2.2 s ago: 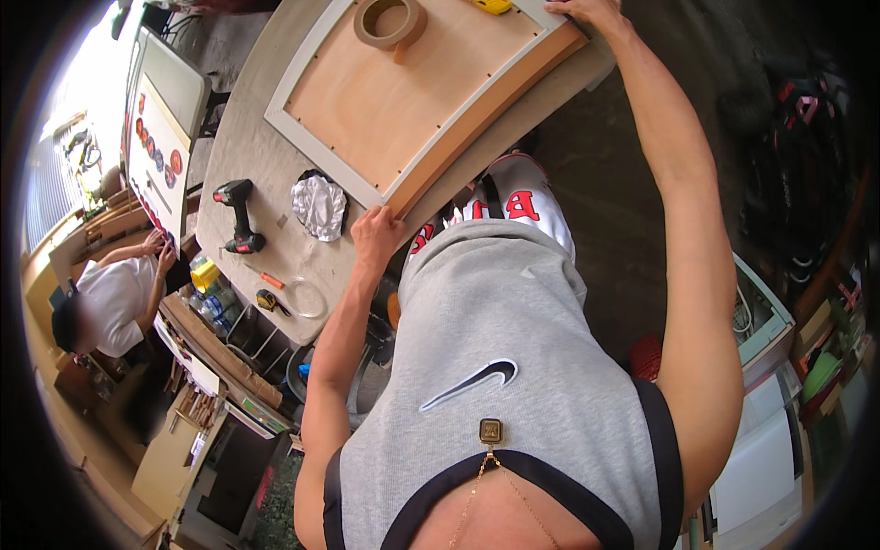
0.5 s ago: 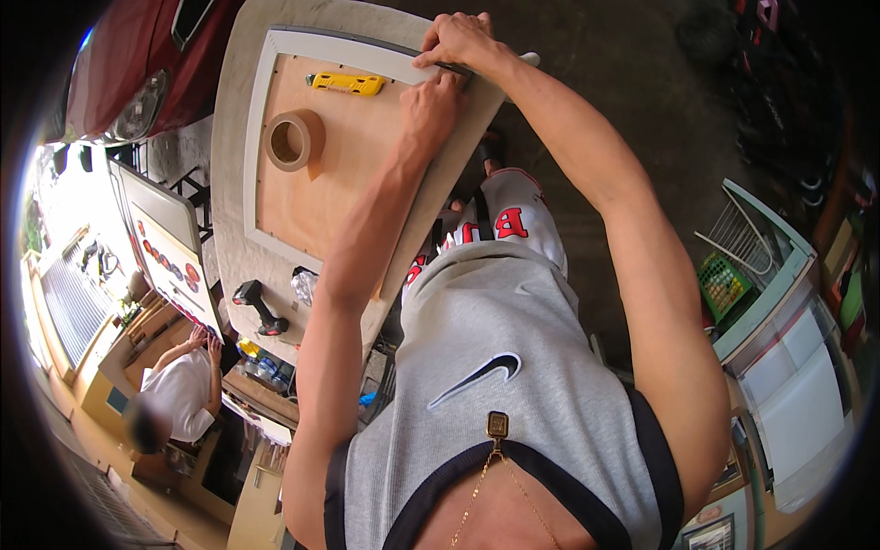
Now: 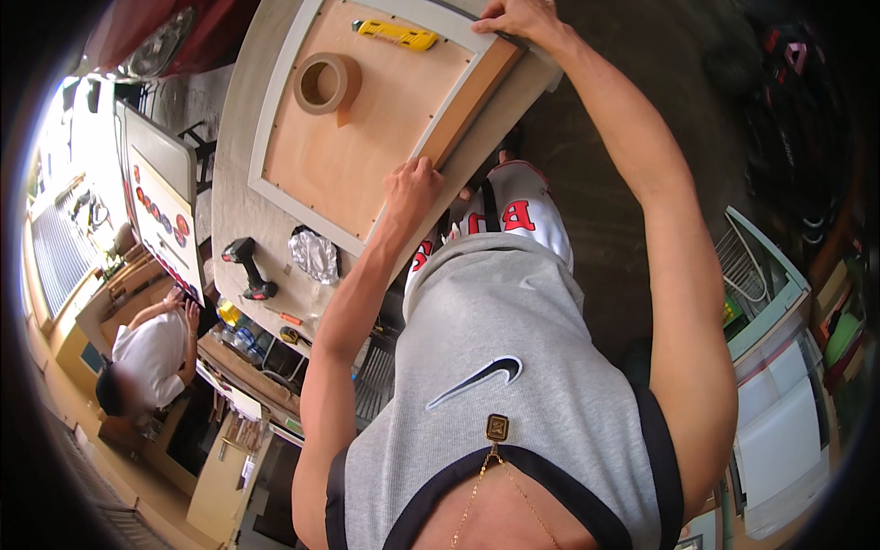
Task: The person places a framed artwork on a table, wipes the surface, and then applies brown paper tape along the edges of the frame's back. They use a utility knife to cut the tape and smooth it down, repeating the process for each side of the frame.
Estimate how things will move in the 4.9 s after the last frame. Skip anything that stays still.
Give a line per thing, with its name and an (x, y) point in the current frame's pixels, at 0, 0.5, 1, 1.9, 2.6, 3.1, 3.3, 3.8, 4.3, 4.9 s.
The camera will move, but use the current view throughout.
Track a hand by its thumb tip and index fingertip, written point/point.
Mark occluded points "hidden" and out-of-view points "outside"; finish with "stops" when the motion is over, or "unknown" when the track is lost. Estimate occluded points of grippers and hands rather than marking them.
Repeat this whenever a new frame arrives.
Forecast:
left hand: (431, 171)/(427, 173) (389, 250)/(385, 252) (380, 263)/(373, 257) (385, 256)/(379, 246) (384, 258)/(376, 246) (430, 181)/(423, 159) (468, 126)/(460, 97) (515, 58)/(498, 34) (491, 156)/(476, 123) (398, 267)/(374, 268)
right hand: (478, 30)/(492, 20) (487, 25)/(498, 12) (487, 23)/(498, 11) (492, 20)/(504, 7) (492, 20)/(501, 7) (484, 24)/(498, 12) (481, 26)/(495, 15) (482, 31)/(487, 21) (506, 121)/(490, 106) (560, 36)/(563, 17)

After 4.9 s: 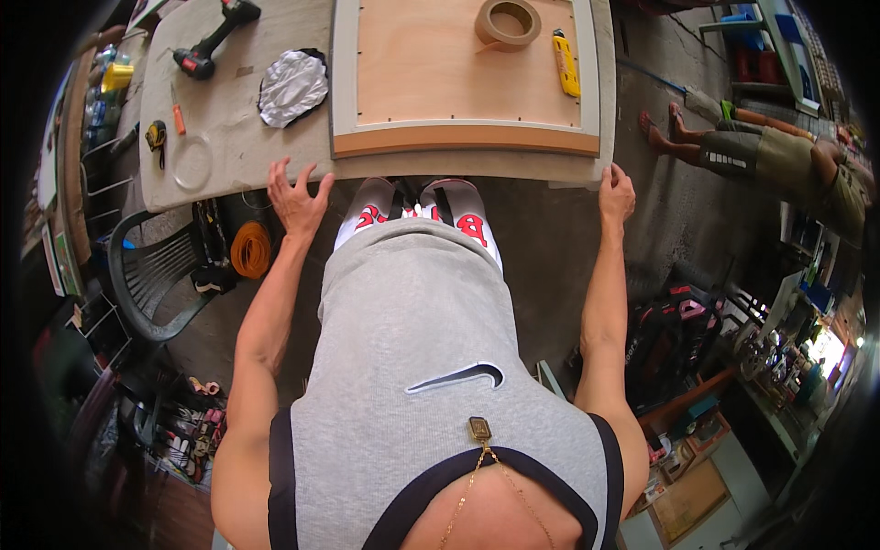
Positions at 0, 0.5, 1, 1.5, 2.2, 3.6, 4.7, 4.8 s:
left hand: (335, 175)/(316, 154) (355, 153)/(331, 144) (337, 158)/(320, 145) (441, 153)/(432, 174) (359, 157)/(324, 146) (343, 147)/(335, 137) (320, 155)/(315, 149) (323, 152)/(315, 149)
right hand: (604, 170)/(615, 165) (588, 154)/(600, 150) (590, 157)/(594, 153) (527, 169)/(529, 153) (490, 167)/(477, 148) (368, 175)/(354, 149) (607, 139)/(610, 132) (601, 116)/(605, 111)

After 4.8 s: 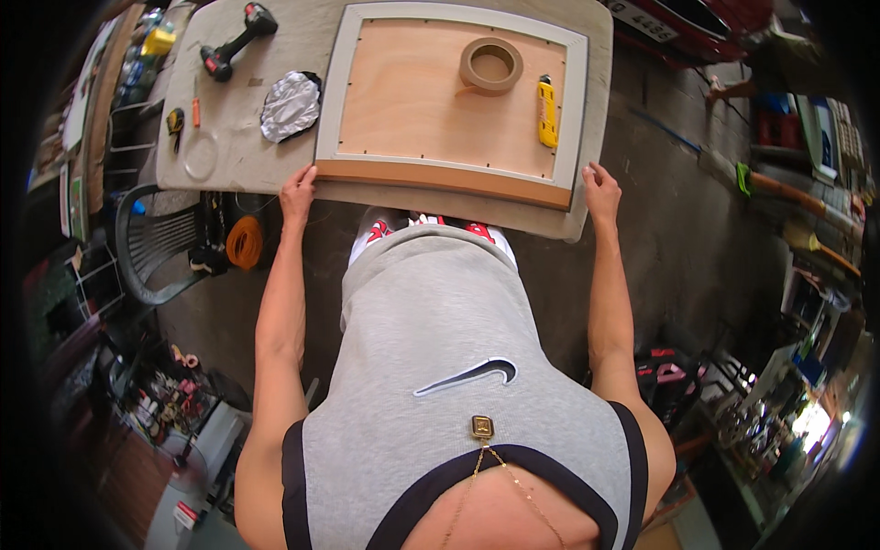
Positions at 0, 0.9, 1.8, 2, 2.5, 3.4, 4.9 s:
roll of brown paper tape: (491, 66) (491, 66) (425, 112) (403, 169) (533, 314) (576, 261) (608, 132)
yellow utility knife: (547, 111) (547, 111) (483, 116) (485, 130) stops
left hand: (314, 169)/(309, 164) (313, 154)/(303, 161) (393, 137)/(398, 113) (364, 178)/(379, 148) (527, 269)/(538, 234) (569, 100)/(568, 86) (574, 66)/(574, 64)
right hand: (585, 168)/(593, 163) (574, 143)/(577, 143) (466, 135)/(496, 108) (455, 180)/(467, 145) (502, 328)/(517, 305) (541, 271)/(542, 260) (582, 164)/(574, 170)

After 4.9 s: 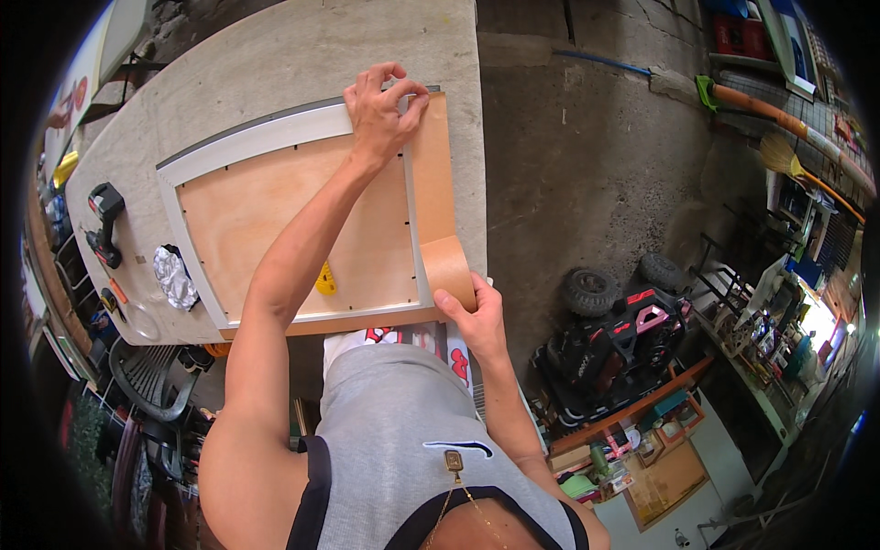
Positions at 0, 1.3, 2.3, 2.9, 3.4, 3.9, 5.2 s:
left hand: (423, 98)/(422, 96) (426, 97)/(420, 91) (426, 102)/(421, 96) (427, 97)/(423, 89) (428, 99)/(420, 93) (427, 99)/(422, 93) (386, 48)/(395, 44)

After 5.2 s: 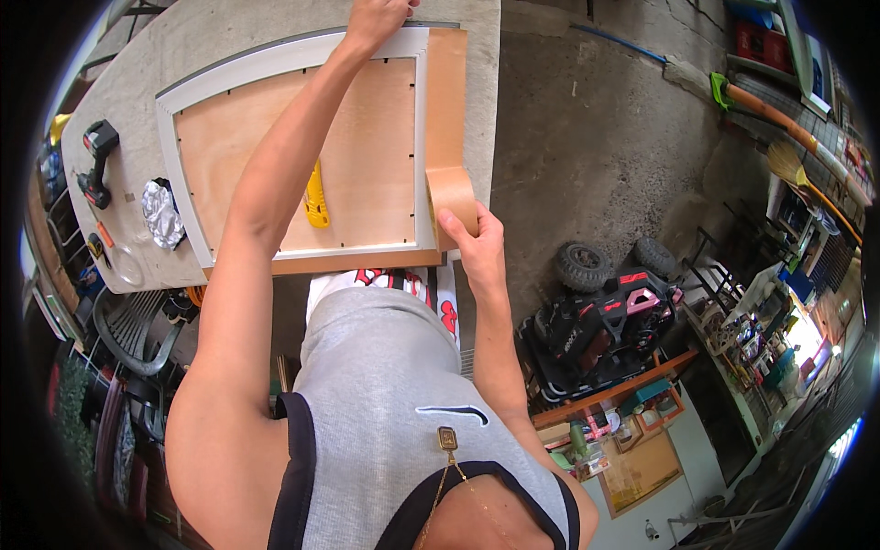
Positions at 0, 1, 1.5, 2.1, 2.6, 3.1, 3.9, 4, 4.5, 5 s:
roll of brown paper tape: (452, 206) (450, 319) (439, 308) (435, 302) (434, 301) (431, 296) (429, 275) (429, 271) hidden hidden
right hand: (443, 211)/(444, 204) (448, 327)/(456, 305) (438, 316)/(436, 305) (436, 309)/(432, 301) (435, 306)/(431, 299) (432, 302)/(428, 295) (429, 258)/(420, 275) (428, 256)/(419, 270) (426, 249)/(427, 243) (509, 222)/(507, 207)

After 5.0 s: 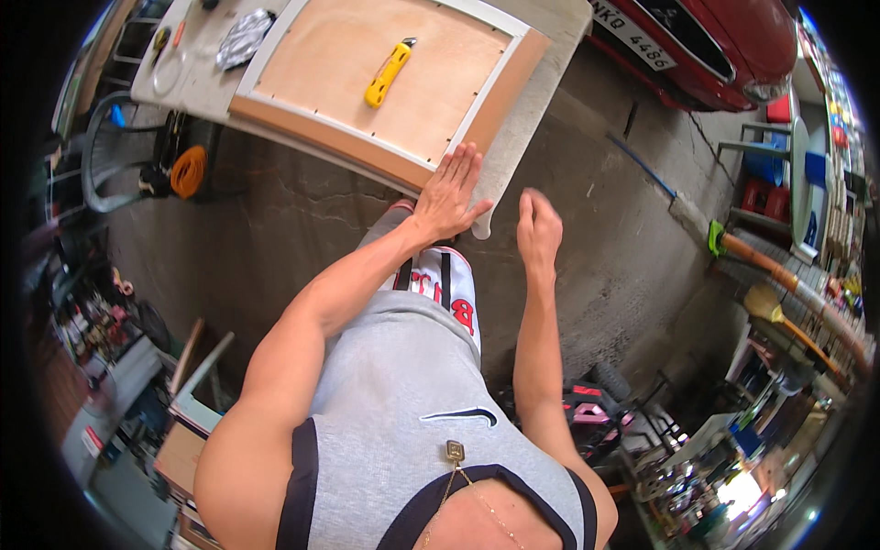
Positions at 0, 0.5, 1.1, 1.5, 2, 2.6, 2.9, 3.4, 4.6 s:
roll of brown paper tape: hidden hidden (428, 222) (427, 239) (416, 265) (416, 261) stops
yellow utility knife: (389, 73) (389, 73) (386, 50) (452, 125) (462, 168) (472, 213) stops
left hand: (488, 203)/(477, 153) (477, 228)/(461, 184) (441, 221)/(415, 200) (435, 227)/(426, 226) (421, 252)/(410, 255) stops
right hand: (525, 196)/(524, 191) (468, 187)/(466, 144) (367, 87)/(375, 66) (467, 131)/(451, 132) (476, 181)/(482, 180) (482, 225)/(483, 207) (483, 220)/(484, 202) (481, 217)/(484, 201) (491, 230)/(495, 216)

